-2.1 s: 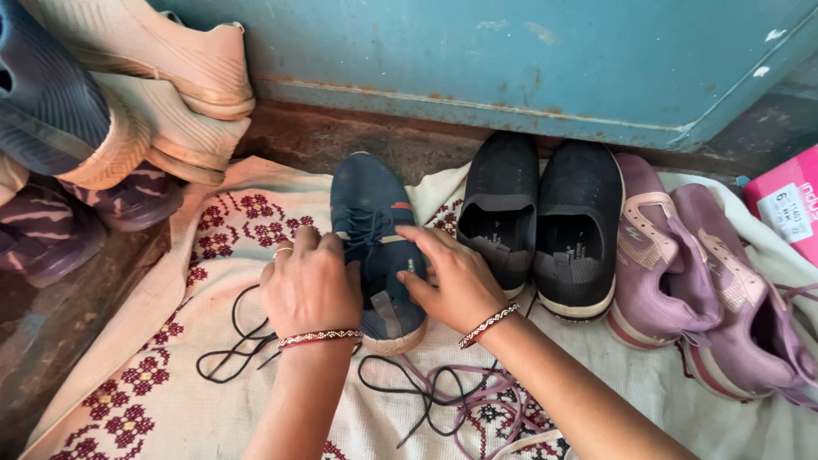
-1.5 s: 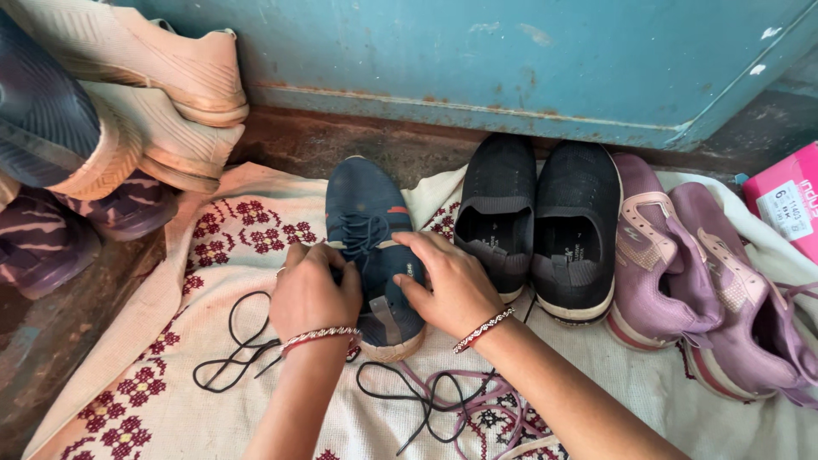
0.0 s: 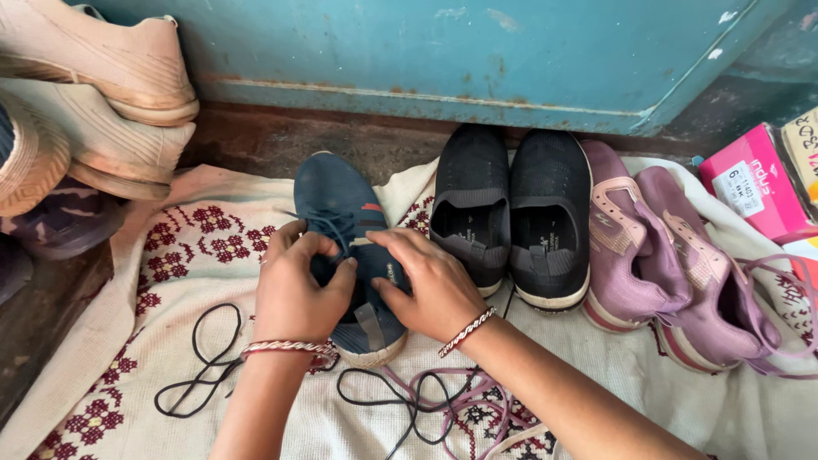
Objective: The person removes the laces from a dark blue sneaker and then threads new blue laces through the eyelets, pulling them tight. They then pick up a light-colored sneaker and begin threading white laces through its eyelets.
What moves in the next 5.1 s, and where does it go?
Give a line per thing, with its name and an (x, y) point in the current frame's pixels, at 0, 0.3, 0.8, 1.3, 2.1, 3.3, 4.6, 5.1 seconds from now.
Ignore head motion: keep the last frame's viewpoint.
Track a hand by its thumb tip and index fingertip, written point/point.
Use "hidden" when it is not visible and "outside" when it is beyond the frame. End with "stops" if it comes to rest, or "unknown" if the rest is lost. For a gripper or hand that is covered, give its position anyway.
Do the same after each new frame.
dark blue sneaker: (349, 256) (349, 265) (350, 260) (346, 258) (349, 258) (349, 258) (357, 256) (366, 264)
blue shoelace: (334, 231) (331, 236) (333, 231) (337, 231) (324, 231) (291, 190) (347, 227) (362, 238)
left hand: (348, 265)/(331, 255) (350, 234)/(350, 256) (296, 229)/(274, 209) (328, 243)/(321, 232) (300, 193)/(308, 183) (254, 157)/(272, 167) (377, 245)/(371, 226) (318, 281)/(320, 241)
right hand: (381, 285)/(372, 236) (365, 295)/(360, 257) (409, 224)/(406, 210) (386, 296)/(357, 252) (366, 297)/(370, 252) (371, 296)/(370, 263) (375, 299)/(376, 214) (380, 268)/(390, 258)

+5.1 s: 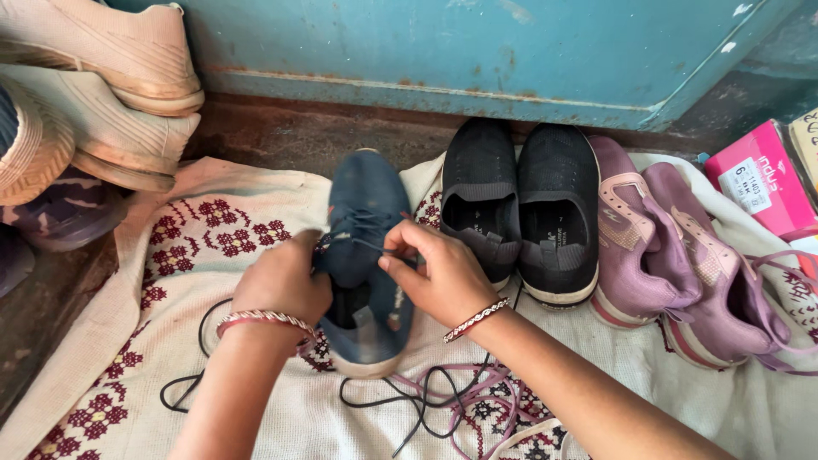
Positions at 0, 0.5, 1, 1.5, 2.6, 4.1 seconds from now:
dark blue sneaker: (367, 259) (341, 246) (339, 248) (334, 249) (338, 236) (351, 277)
blue shoelace: (364, 233) (350, 227) (351, 232) (357, 216) (361, 223) (364, 266)
left hand: (318, 276)/(320, 235) (273, 227)/(266, 197) (291, 261)/(286, 229) (276, 244)/(279, 221) (359, 233)/(277, 225) (350, 232)/(354, 233)
right hand: (382, 263)/(392, 253) (386, 243)/(371, 254) (395, 235)/(373, 242) (434, 199)/(410, 193) (398, 255)/(391, 239) (386, 278)/(370, 262)

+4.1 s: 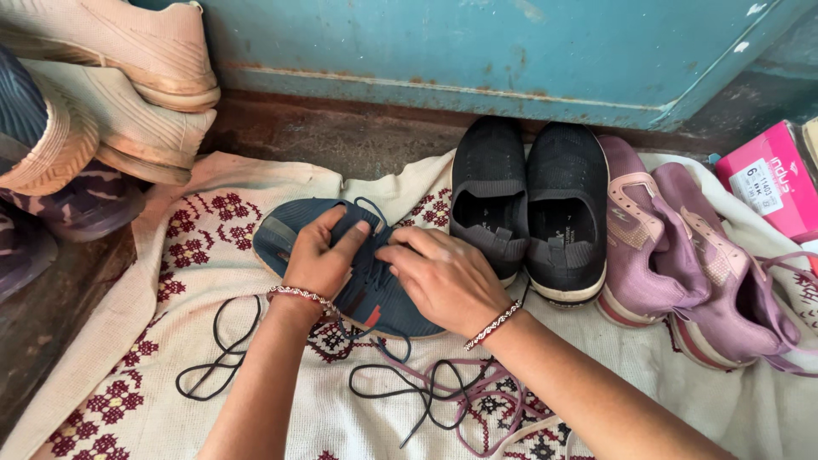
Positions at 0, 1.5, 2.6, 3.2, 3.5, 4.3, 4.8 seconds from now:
dark blue sneaker: (366, 271) (365, 275) (362, 276) (361, 272) (362, 272) (336, 258) (334, 260)
blue shoelace: (380, 259) (385, 260) (385, 258) (452, 248) (384, 260) (355, 222) (353, 234)
left hand: (365, 227)/(369, 228) (349, 244)/(357, 227) (344, 238)/(350, 223) (346, 233)/(352, 223) (349, 228)/(361, 239) (328, 226)/(330, 235) (334, 234)/(343, 243)
right hand: (400, 272)/(385, 256) (395, 241)/(397, 243) (426, 234)/(425, 226) (511, 152)/(538, 86) (404, 242)/(394, 234) (368, 283)/(349, 249) (380, 266)/(362, 241)

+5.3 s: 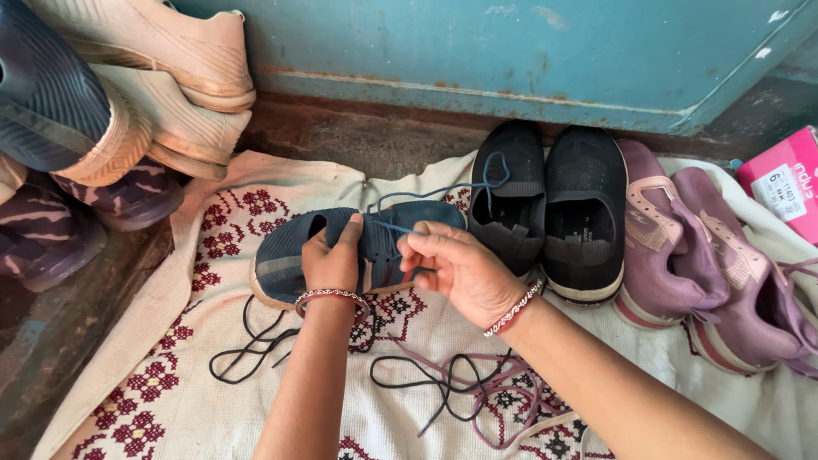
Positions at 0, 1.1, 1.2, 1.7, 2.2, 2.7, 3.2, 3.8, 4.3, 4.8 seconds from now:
blue shoelace: (390, 226) (422, 256) (423, 228) (388, 224) (384, 227) (388, 228) (384, 230) (383, 228) (386, 233) (393, 230)
left hand: (354, 218)/(358, 226) (350, 220)/(358, 223) (352, 222)/(359, 225) (354, 233)/(361, 235) (374, 248)/(368, 230) (375, 249)/(378, 245) (377, 249)/(380, 244) (392, 248)/(390, 236) (385, 251)/(386, 243) (389, 262)/(386, 259)
right hand: (414, 238)/(415, 251) (484, 185)/(470, 182) (472, 201)/(459, 180) (417, 247)/(400, 229) (420, 258)/(389, 238) (416, 252)/(394, 221) (396, 262)/(396, 249) (415, 255)/(393, 218) (402, 250)/(399, 241) (402, 253)/(404, 248)

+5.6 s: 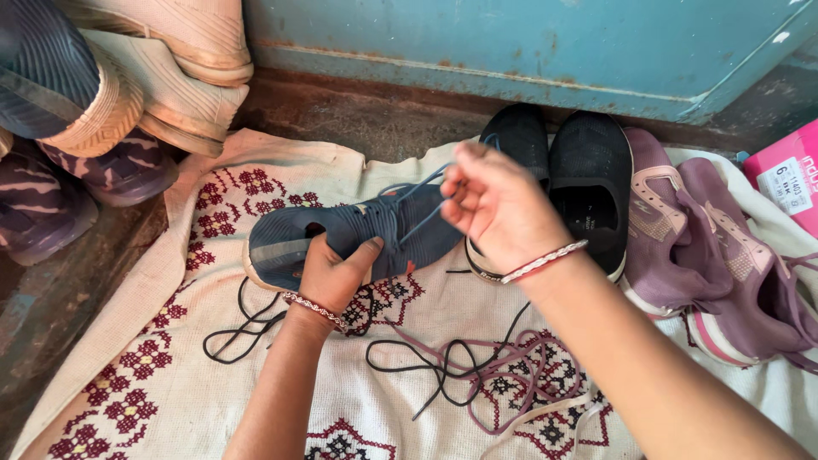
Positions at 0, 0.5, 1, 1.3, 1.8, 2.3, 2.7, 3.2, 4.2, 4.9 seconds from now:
blue shoelace: (415, 204) (395, 214) (415, 207) (415, 205) (403, 208) (410, 200) (405, 202) (401, 200) (436, 181) (408, 201)
left hand: (378, 242)/(385, 235) (374, 228)/(383, 229) (373, 228)/(374, 227) (374, 229)/(378, 228) (372, 224)/(377, 224) (372, 226)/(378, 229) (363, 218)/(374, 231) (362, 219)/(375, 230) (370, 222)/(377, 225) (373, 223)/(379, 224)
right hand: (465, 159)/(462, 159) (407, 231)/(405, 214) (462, 177)/(457, 177) (477, 193)/(459, 156) (421, 219)/(414, 220) (397, 236)/(405, 219) (405, 238)/(405, 233) (436, 194)/(419, 198) (540, 106)/(494, 118) (454, 175)/(446, 138)

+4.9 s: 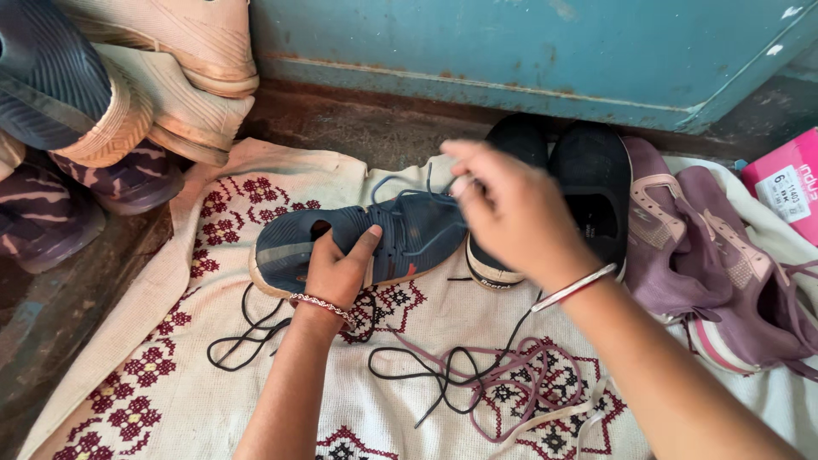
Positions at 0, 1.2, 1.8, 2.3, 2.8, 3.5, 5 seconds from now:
blue shoelace: (412, 208) (408, 213) (408, 211) (413, 211) (408, 222) (431, 205) (409, 223)
left hand: (377, 229)/(382, 230) (384, 240)/(387, 239) (387, 245)/(389, 237) (391, 244)/(388, 240) (387, 234)/(386, 227) stops
right hand: (456, 183)/(449, 148) (408, 246)/(410, 227) (414, 234)/(424, 238) (414, 247)/(419, 243) (440, 207)/(466, 218) (504, 135)/(522, 151) (422, 223)/(426, 219)

